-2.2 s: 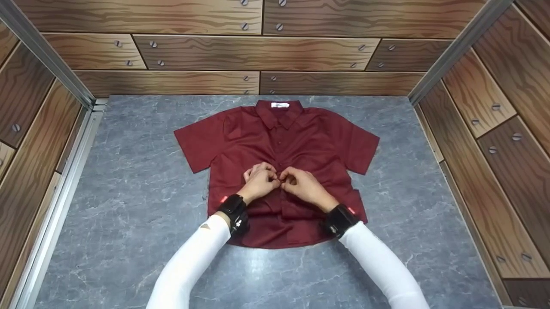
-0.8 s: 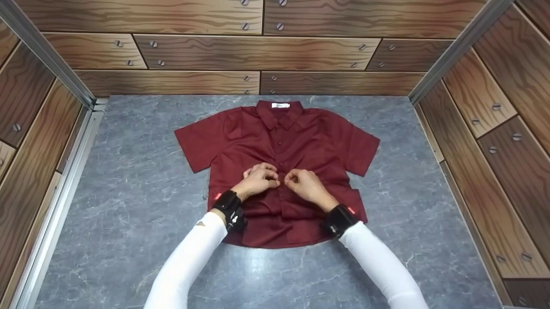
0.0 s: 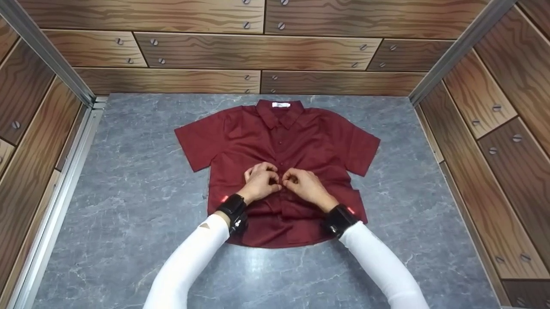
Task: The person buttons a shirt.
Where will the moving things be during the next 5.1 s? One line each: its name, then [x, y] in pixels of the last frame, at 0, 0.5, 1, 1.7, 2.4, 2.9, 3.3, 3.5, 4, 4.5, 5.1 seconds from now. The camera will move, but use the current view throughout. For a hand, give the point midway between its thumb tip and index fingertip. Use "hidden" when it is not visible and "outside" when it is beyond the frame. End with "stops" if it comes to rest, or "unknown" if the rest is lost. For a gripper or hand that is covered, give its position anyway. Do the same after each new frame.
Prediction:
right hand: [292, 185] [293, 174] [292, 172] [299, 169] [349, 178] [353, 183] [353, 186] [355, 176] [358, 172] [361, 173] [359, 155]

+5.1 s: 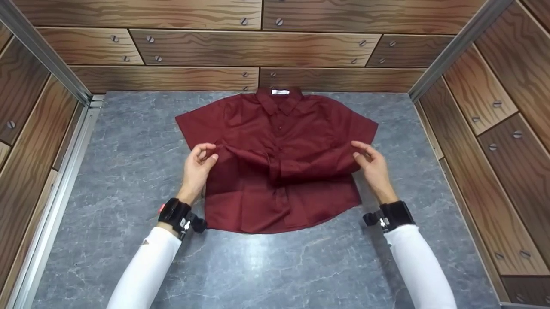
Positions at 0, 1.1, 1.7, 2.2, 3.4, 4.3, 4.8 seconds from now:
left hand: [227, 156] [243, 155] [279, 194] [283, 209] [286, 190] [290, 193] [295, 207]
right hand: [358, 153] [331, 147] unknown

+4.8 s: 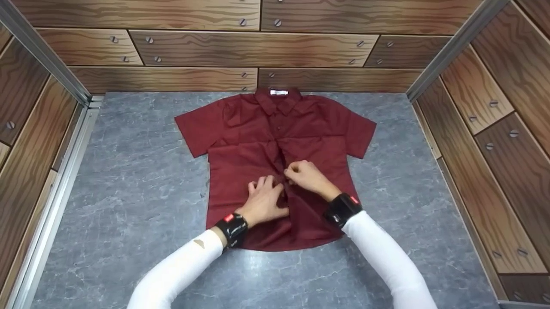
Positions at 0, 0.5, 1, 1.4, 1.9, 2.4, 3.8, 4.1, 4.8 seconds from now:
left hand: [294, 206] [297, 233] [296, 225] [298, 205] [295, 208] [284, 169] [287, 161] stops
right hand: [296, 179] [294, 181] [293, 182] [295, 187] [301, 193] [293, 164] stops

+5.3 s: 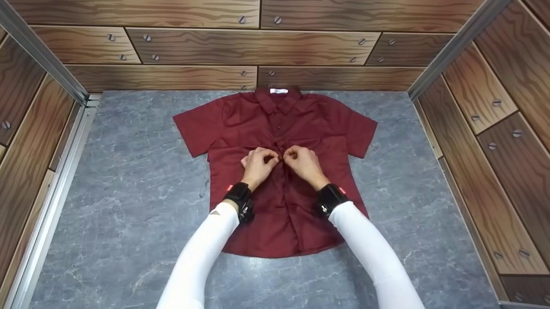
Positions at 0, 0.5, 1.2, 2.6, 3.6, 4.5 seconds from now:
right hand: [294, 161] [294, 162] [292, 162] [293, 162] [292, 165] [285, 195]

